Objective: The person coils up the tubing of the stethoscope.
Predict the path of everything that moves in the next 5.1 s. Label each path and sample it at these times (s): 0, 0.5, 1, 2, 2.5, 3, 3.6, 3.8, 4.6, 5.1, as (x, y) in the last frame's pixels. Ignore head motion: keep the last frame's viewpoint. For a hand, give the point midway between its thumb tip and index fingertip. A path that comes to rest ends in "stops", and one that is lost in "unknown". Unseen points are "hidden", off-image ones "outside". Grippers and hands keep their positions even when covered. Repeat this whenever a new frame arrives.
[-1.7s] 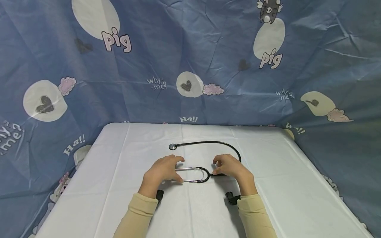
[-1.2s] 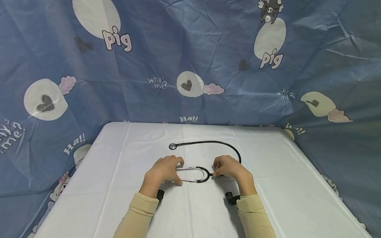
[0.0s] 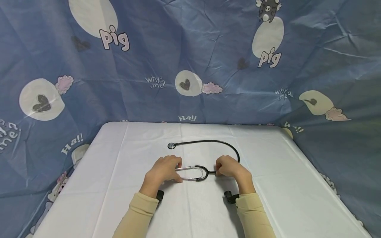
black stethoscope with metal ear tubes: (207, 172) (206, 165) (206, 159) (206, 154) (205, 153) (204, 151) (202, 151) (201, 151) (199, 151) (198, 152)
left hand: (177, 175) (176, 172) (178, 167) (180, 161) (181, 159) stops
right hand: (213, 173) (212, 168) (212, 165) (210, 161) (208, 160) (205, 162) (204, 165) (202, 165) (198, 169) (193, 170)

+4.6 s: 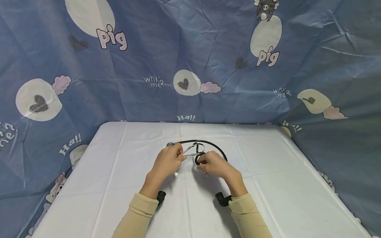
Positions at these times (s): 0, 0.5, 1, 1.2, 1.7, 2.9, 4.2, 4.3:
black stethoscope with metal ear tubes: (198, 151) (197, 151) (197, 152) (197, 152) (200, 159) (205, 162) (207, 159) (206, 159)
left hand: (180, 156) (182, 157) (183, 158) (183, 159) (190, 166) (192, 168) (196, 164) (196, 163)
right hand: (197, 168) (191, 169) (189, 165) (190, 164) (194, 159) (201, 155) (203, 155) (204, 156)

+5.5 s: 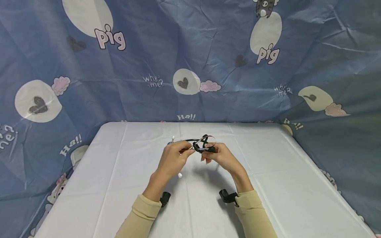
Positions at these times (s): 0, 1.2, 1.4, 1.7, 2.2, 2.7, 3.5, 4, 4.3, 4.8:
black stethoscope with metal ear tubes: (200, 145) (196, 143) (196, 144) (197, 146) (198, 147) (202, 154) (208, 163) (211, 164) (212, 164) (211, 160)
left hand: (190, 150) (185, 148) (184, 149) (185, 150) (186, 152) (189, 159) (196, 166) (199, 167) (200, 167) (198, 163)
right hand: (198, 155) (202, 159) (204, 159) (208, 158) (208, 156) (204, 153) (203, 153) (206, 153) stops

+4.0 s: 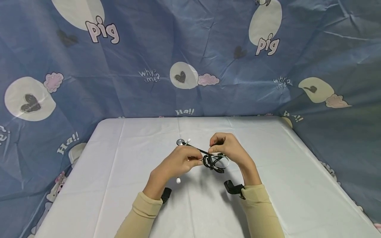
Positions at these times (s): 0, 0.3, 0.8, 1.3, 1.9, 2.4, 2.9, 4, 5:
black stethoscope with metal ear tubes: (210, 160) (211, 160) (209, 156) (204, 147) (196, 139) (192, 136) (192, 137) (202, 152) (207, 159)
left hand: (198, 164) (199, 163) (197, 159) (192, 149) (185, 144) (180, 141) (181, 143) (188, 157) (195, 162)
right hand: (205, 149) (206, 149) (205, 147) (204, 146) (200, 148) (197, 150) (198, 155) (204, 149) (202, 147)

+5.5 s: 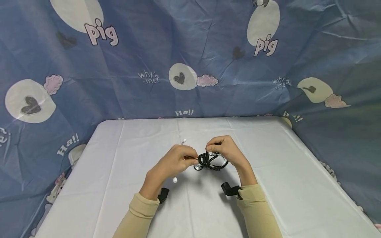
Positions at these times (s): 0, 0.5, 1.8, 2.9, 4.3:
black stethoscope with metal ear tubes: (207, 160) (205, 156) (195, 142) (192, 138) (191, 141)
left hand: (194, 163) (192, 159) (183, 146) (180, 144) (179, 148)

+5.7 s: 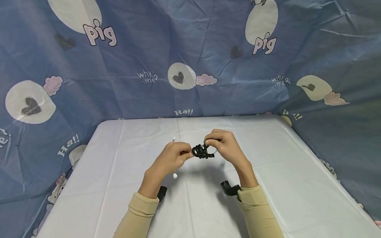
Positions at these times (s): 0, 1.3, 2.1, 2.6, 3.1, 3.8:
black stethoscope with metal ear tubes: (201, 151) (207, 157) (203, 150) (200, 144) (196, 140) (195, 139)
left hand: (188, 157) (194, 161) (191, 155) (188, 149) (185, 145) (185, 145)

